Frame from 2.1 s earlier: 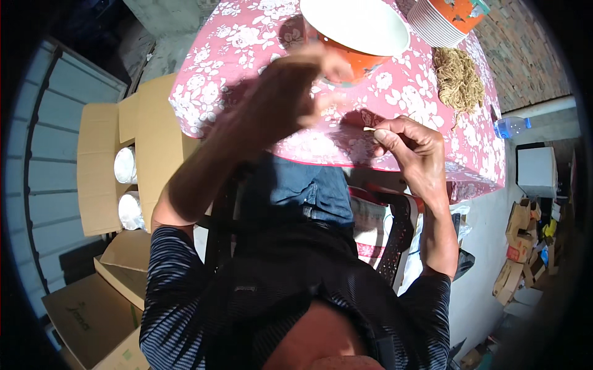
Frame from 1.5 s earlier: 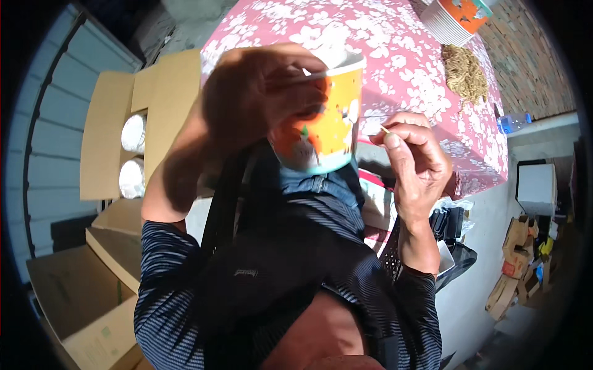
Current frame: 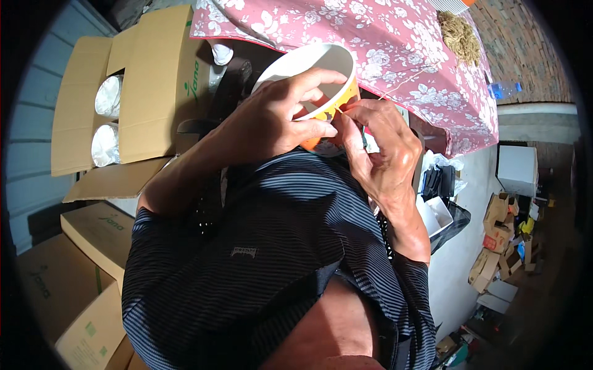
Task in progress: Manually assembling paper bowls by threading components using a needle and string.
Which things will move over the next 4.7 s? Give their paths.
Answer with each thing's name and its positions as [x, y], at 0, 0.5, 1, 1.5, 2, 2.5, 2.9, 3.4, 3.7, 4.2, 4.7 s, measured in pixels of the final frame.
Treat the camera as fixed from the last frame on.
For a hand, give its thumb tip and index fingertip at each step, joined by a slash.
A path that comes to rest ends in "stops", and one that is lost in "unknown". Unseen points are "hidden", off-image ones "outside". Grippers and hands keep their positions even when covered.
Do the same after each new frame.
orange patterned paper bowl: [312, 94] [312, 95] [311, 97] [311, 103] [318, 117] [311, 115] [313, 115] [316, 117] [317, 117] [324, 113] [327, 115]
piece of tan twine: [385, 94] [385, 95] [381, 96] [353, 112] [372, 101] [362, 91] [376, 81] [371, 92] [370, 101] [368, 107] [370, 111]
left hand: [320, 127]/[336, 80] [323, 104]/[332, 97] [318, 109]/[320, 109] [341, 91]/[347, 85] [363, 106]/[358, 105] [359, 79]/[352, 82] [355, 77]/[349, 82] [356, 90]/[359, 85] [350, 102]/[357, 87] [361, 116]/[373, 98] [363, 104]/[363, 97]
right hand: [351, 120]/[354, 113] [347, 123]/[351, 116] [347, 124]/[353, 108] [344, 126]/[349, 121] [382, 103]/[389, 99] [352, 115]/[355, 109] [350, 112]/[369, 87] [356, 110]/[358, 106] [373, 111]/[374, 111] [371, 123]/[367, 129] [377, 109]/[371, 96]

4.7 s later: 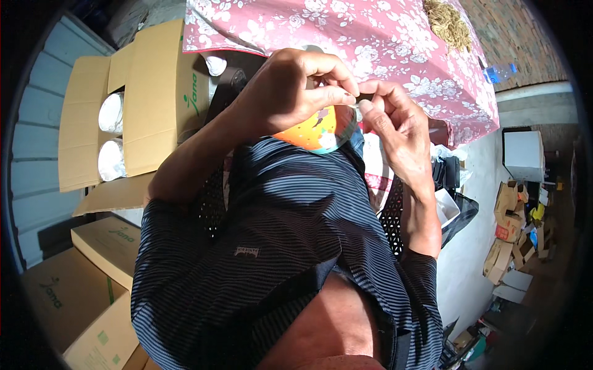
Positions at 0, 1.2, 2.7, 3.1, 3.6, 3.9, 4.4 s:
orange patterned paper bowl: [313, 113] [309, 107] [304, 110] [302, 104] [322, 103] [356, 77] [320, 104]
piece of tan twine: [356, 105] [351, 95] [351, 93] [368, 107] [428, 126] [442, 132] [424, 88]
left hand: [346, 98]/[347, 92] [333, 91]/[337, 88] [330, 72]/[337, 61] [347, 113]/[353, 102] [354, 112]/[356, 107] [330, 93]/[340, 79] [271, 102]/[274, 99]
right hand: [362, 102]/[356, 90] [354, 100]/[358, 94] [364, 103]/[361, 103] [380, 114]/[375, 116] [473, 137]/[461, 139] [510, 111]/[498, 80] [494, 91]/[498, 49]

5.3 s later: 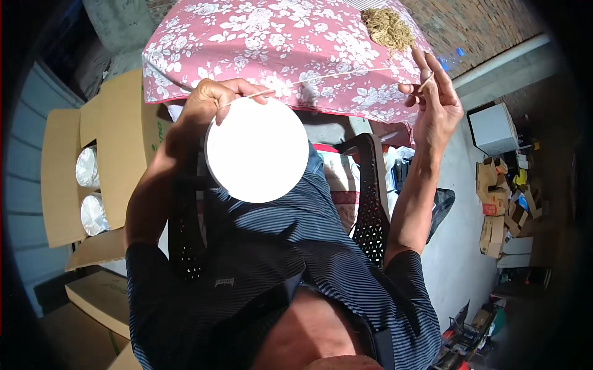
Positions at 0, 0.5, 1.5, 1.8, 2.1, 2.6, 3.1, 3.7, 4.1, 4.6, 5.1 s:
orange patterned paper bowl: [257, 148] [244, 135] [258, 158] [256, 163] [256, 172] [264, 155] [257, 151] [257, 152] [259, 151] [266, 151] [266, 151]
piece of tan twine: [324, 77] [275, 99] [271, 91] [270, 96] [267, 98] [295, 87] [285, 140] [275, 134] [285, 126] [286, 135] [285, 134]
left hand: [239, 114]/[223, 125] [225, 96]/[209, 116] [246, 123]/[249, 117] [254, 125]/[258, 119] [245, 144]/[246, 138] [252, 149]/[244, 131] [262, 149]/[270, 119] [267, 140]/[264, 133] [255, 131]/[253, 121] [256, 145]/[262, 111] [259, 149]/[265, 116]
right hand: [431, 76]/[428, 56] [325, 107]/[317, 107] [279, 67]/[269, 70] [272, 74]/[263, 75] [264, 87]/[256, 88] [313, 65]/[300, 63] [288, 146]/[289, 151] [275, 148]/[283, 149] [291, 136]/[288, 133] [298, 146]/[300, 142] [297, 146]/[298, 146]

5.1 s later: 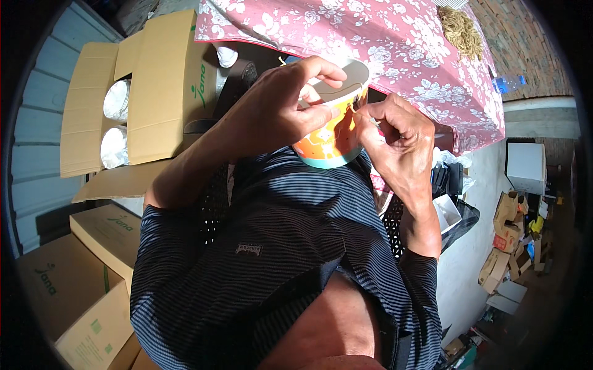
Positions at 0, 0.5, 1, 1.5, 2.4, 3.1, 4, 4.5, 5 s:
orange patterned paper bowl: [328, 114] [328, 114] [328, 115] [315, 107] [318, 107] [318, 103] [342, 106] [325, 101] [323, 100]
piece of tan twine: [354, 102] [354, 102] [366, 104] [364, 114] [348, 102] [354, 113] [369, 97] [375, 104] [372, 120]
left hand: [321, 110]/[336, 77] [320, 111]/[337, 77] [339, 104]/[351, 101] [347, 114]/[348, 113] [329, 97]/[331, 95] [345, 108]/[350, 102] [374, 118]/[366, 119] [372, 117]/[372, 120] [364, 112]/[366, 106]
right hand: [364, 118]/[365, 118] [363, 118]/[364, 116] [365, 121]/[369, 121] [365, 124]/[374, 126] [353, 122]/[353, 113] [356, 120]/[353, 118] [423, 74]/[418, 32] [367, 123]/[367, 109] [381, 128]/[380, 128]

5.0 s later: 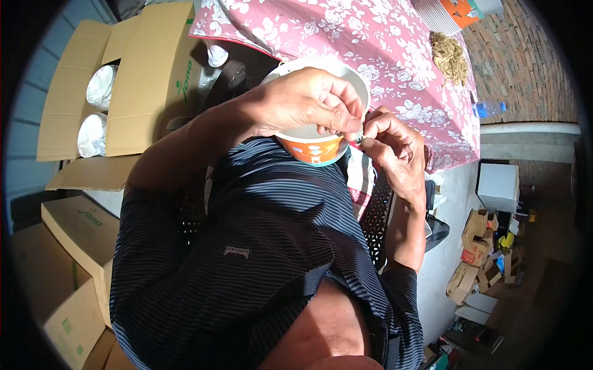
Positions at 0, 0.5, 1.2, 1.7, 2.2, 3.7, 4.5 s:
orange patterned paper bowl: [316, 111] [320, 113] [319, 111] [328, 115] [329, 117] [325, 112] [322, 112]
piece of tan twine: [359, 135] [359, 136] [350, 137] [360, 122] [350, 132] [365, 124] [370, 128]
left hand: [354, 127]/[356, 121] [350, 136]/[364, 129] [353, 127]/[354, 125] [352, 120]/[351, 107] [348, 121]/[348, 118] [365, 123]/[356, 134] [358, 129]/[363, 133]
right hand: [367, 143]/[366, 143] [368, 139]/[355, 140] [352, 141]/[368, 112] [353, 133]/[358, 130] [360, 133]/[366, 130] [366, 134]/[371, 124] [380, 127]/[375, 122]

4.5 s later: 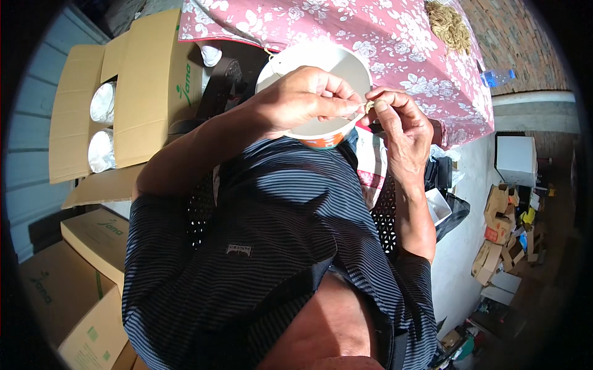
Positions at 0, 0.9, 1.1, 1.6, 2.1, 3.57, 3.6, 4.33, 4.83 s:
orange patterned paper bowl: [315, 95] [316, 95] [319, 96] [319, 95] [339, 113] [315, 76] [308, 62] hidden hidden
piece of tan twine: [368, 106] [349, 101] [351, 101] [357, 97] [377, 93] [357, 81] [338, 54] hidden hidden
left hand: [355, 108]/[362, 112] [341, 85]/[349, 97] [340, 87]/[345, 96] [345, 86]/[348, 98] [366, 82]/[367, 89] [307, 24]/[314, 19] [299, 12]/[307, 8] outside outside
right hand: [379, 104]/[373, 99] [367, 118]/[367, 87] [360, 114]/[356, 98] [373, 103]/[373, 105] [392, 87]/[394, 86] [355, 153]/[379, 92] [348, 135]/[371, 81] unknown

